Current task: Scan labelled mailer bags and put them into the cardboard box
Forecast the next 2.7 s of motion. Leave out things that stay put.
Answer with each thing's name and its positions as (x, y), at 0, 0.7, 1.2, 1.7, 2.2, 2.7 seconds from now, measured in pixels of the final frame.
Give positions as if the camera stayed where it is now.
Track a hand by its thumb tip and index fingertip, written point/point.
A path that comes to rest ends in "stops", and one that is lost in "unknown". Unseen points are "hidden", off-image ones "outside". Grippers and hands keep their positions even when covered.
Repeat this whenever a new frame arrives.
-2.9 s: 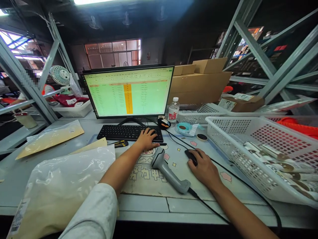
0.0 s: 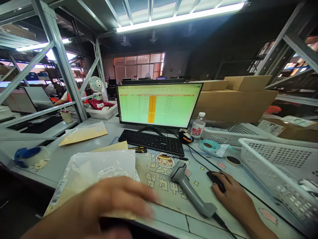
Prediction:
white and yellow mailer bag: (94, 174) (100, 190) (98, 192) (109, 188) stops
left hand: (121, 194)/(133, 175) (77, 187)/(77, 185) (74, 182)/(74, 186) (74, 160)/(69, 160) (151, 149)/(150, 144) (176, 160)/(174, 148)

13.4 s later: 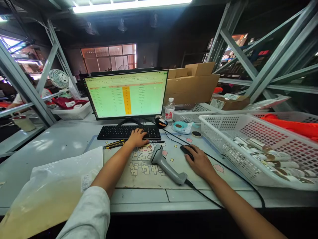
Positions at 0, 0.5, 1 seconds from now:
left hand: (148, 140)/(146, 133) (147, 137)/(141, 128) (159, 142)/(156, 134)

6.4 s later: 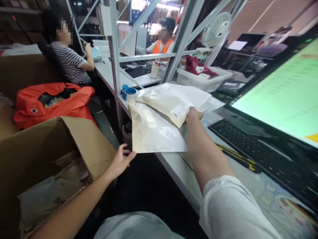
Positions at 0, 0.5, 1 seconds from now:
white and yellow mailer bag: (154, 131) (160, 117) (160, 117)
open cardboard box: (55, 173) (55, 173) (6, 202)
left hand: (129, 153)/(127, 147) (131, 137)/(126, 138) outside

